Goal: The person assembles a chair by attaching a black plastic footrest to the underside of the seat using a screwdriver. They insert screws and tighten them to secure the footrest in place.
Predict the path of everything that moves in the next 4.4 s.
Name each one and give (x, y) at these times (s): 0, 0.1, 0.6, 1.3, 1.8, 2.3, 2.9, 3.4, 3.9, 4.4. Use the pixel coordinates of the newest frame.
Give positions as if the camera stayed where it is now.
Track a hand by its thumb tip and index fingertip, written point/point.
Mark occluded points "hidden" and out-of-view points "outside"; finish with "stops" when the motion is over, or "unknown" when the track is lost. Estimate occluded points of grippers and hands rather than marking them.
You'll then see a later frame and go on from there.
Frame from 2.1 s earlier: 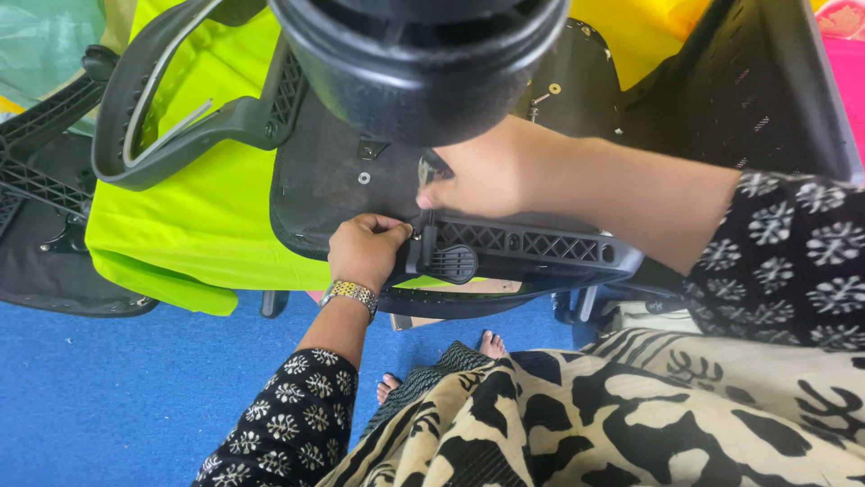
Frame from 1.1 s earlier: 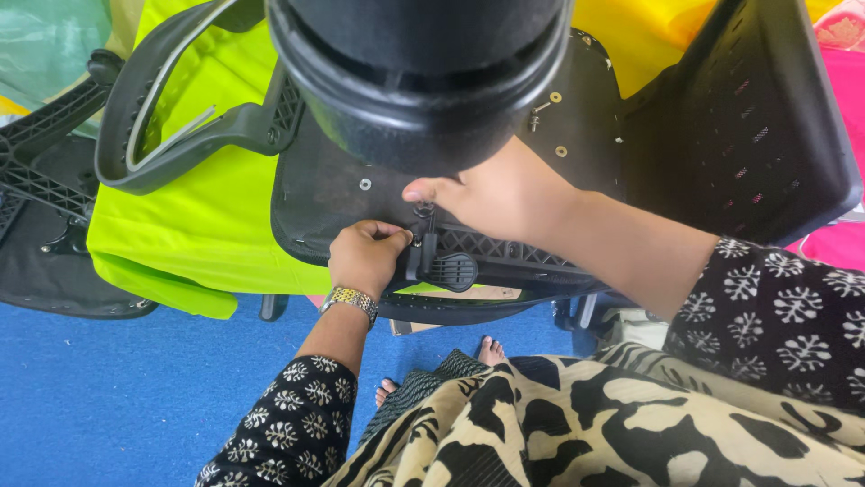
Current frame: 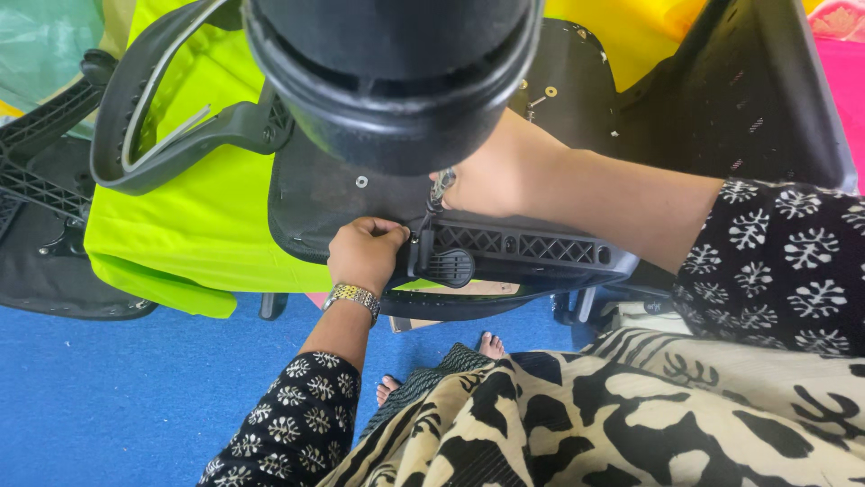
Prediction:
clear-handled screwdriver: (441, 189) (444, 186) (430, 211) (431, 217) (424, 218) (436, 209) (424, 203) (431, 208) (425, 205) (421, 203)
right hand: (442, 195)/(436, 174) (450, 202)/(448, 178) (445, 195)/(447, 191) (435, 199)/(445, 187) (409, 195)/(418, 193) (461, 195)/(452, 179) (434, 196)/(413, 174) (440, 200)/(420, 172) (441, 197)/(417, 191) (437, 198)/(430, 189)

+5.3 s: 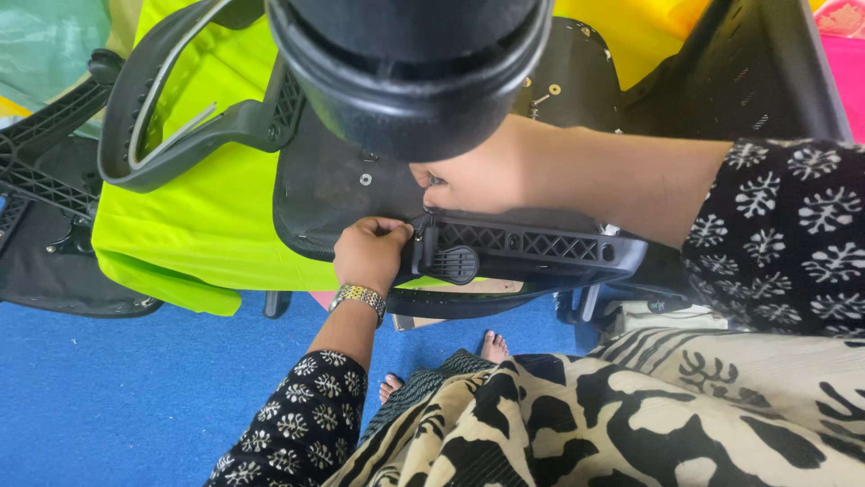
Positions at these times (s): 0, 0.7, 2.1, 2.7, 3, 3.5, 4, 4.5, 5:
clear-handled screwdriver: (434, 192) (433, 204) (425, 205) (435, 203) (444, 197) (425, 210) (450, 194) (438, 195) (453, 192)
right hand: (435, 200)/(438, 186) (448, 210)/(445, 185) (444, 196)/(426, 185) (452, 201)/(450, 181) (455, 190)/(440, 180) (432, 193)/(430, 190) (454, 219)/(452, 171) (452, 192)/(446, 180) (470, 204)/(463, 164)

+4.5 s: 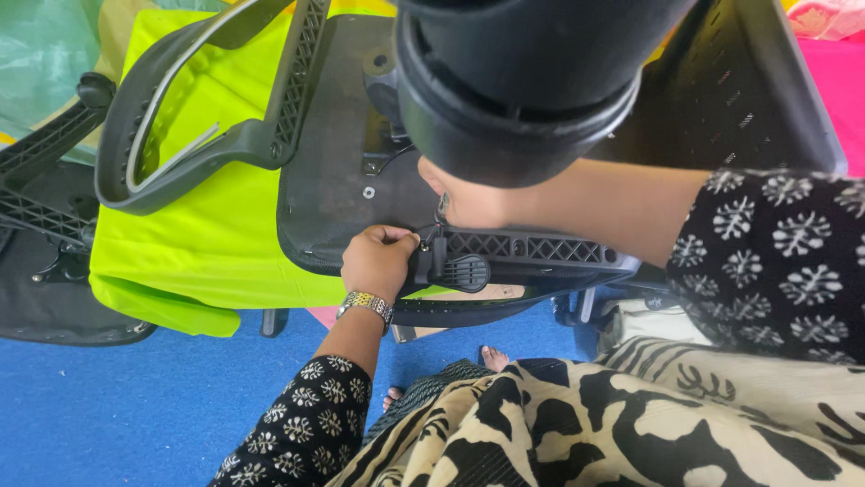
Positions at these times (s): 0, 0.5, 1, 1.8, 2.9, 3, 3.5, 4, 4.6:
clear-handled screwdriver: (443, 206) (460, 202) (449, 203) (466, 215) (537, 204) (528, 202) (529, 181) (537, 196) (537, 196)
black plastic lattice footrest bracket: (514, 249) (520, 247) (519, 249) (529, 249) (539, 252) stops
left hand: (414, 237)/(407, 239) (414, 237)/(407, 239) (414, 238)/(407, 241) (413, 236)/(404, 240) (399, 241)/(386, 230) (415, 229)/(406, 221) (424, 232)/(428, 221) (443, 235)/(452, 225) (487, 246)/(496, 239)
right hand: (457, 202)/(451, 190) (476, 213)/(467, 174) (462, 201)/(445, 192) (467, 214)/(475, 203) (550, 223)/(552, 198) (540, 220)/(539, 204) (488, 201)/(466, 198) (489, 201)/(480, 203) (503, 233)/(508, 226)

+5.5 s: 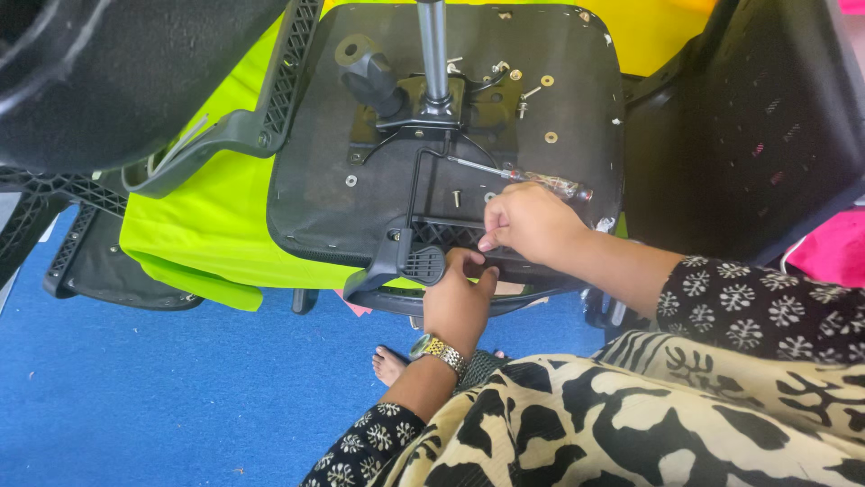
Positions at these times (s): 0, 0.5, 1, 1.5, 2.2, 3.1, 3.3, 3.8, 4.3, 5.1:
clear-handled screwdriver: (530, 179) (530, 179) (530, 179) (530, 179) (530, 179) (549, 163) (572, 164) (556, 188) (520, 198) (496, 197)
black plastic lattice footrest bracket: (476, 241) (491, 239) (501, 237) (504, 240) (515, 240) (514, 236) (515, 238) (515, 240) (515, 243) (503, 256)
left hand: (495, 269)/(476, 260) (494, 267)/(476, 245) (496, 267)/(480, 233) (495, 269)/(472, 223) (497, 273)/(479, 223) (494, 257)/(489, 245) (493, 252)/(487, 242) (494, 257)/(487, 245) (490, 257)/(487, 248) (490, 254)/(483, 240)
right hand: (484, 246)/(495, 233) (559, 297)/(538, 221) (565, 278)/(534, 224) (605, 296)/(586, 216) (612, 281)/(586, 221) (564, 186)/(563, 139) (592, 162)/(591, 133) (568, 191)/(561, 161) (513, 211)/(495, 172) (483, 222)/(470, 167)

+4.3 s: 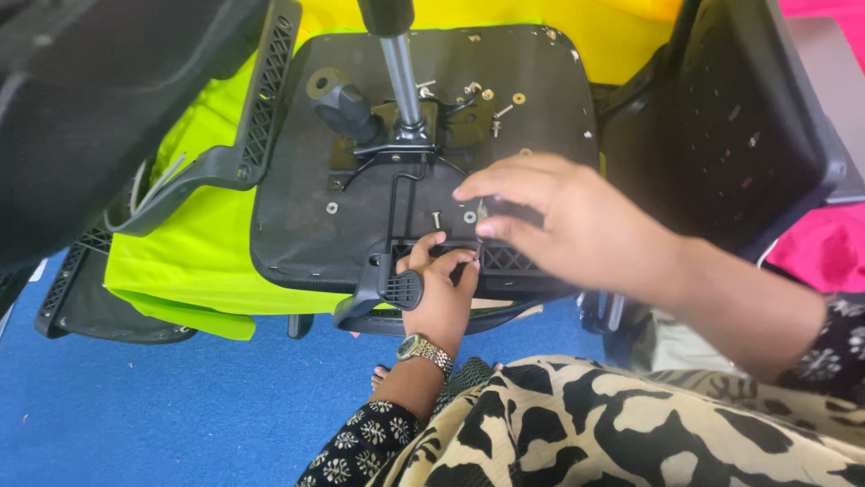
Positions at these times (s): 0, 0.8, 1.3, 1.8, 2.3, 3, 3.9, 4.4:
clear-handled screwdriver: (487, 216) (465, 216) (468, 207) (470, 204) (476, 208) (469, 207) (472, 205) (476, 213)
right hand: (482, 230)/(461, 192) (455, 240)/(440, 187) (449, 221)/(447, 190) (458, 224)/(446, 185) (467, 222)/(445, 194) (460, 223)/(445, 188) (465, 214)/(441, 183) (454, 233)/(445, 198)

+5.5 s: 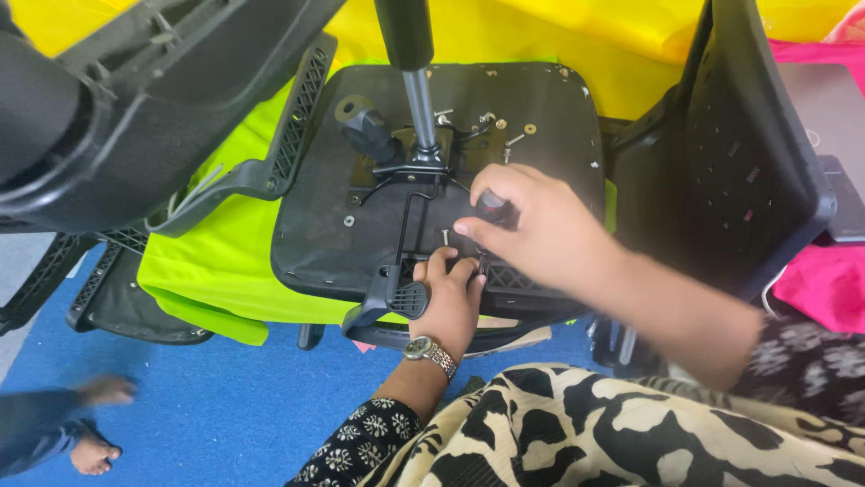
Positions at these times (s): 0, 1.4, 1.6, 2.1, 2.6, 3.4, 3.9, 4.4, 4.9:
clear-handled screwdriver: (489, 214) (487, 244) (485, 244) (505, 223) (481, 209) (473, 237) (473, 214) (470, 252) (475, 252)
right hand: (463, 229)/(479, 205) (515, 240)/(502, 242) (506, 235)/(492, 232) (524, 229)/(501, 205) (473, 225)/(471, 196) (459, 259)/(465, 238) (443, 232)/(461, 213) (422, 220)/(444, 252) (453, 184)/(459, 216)

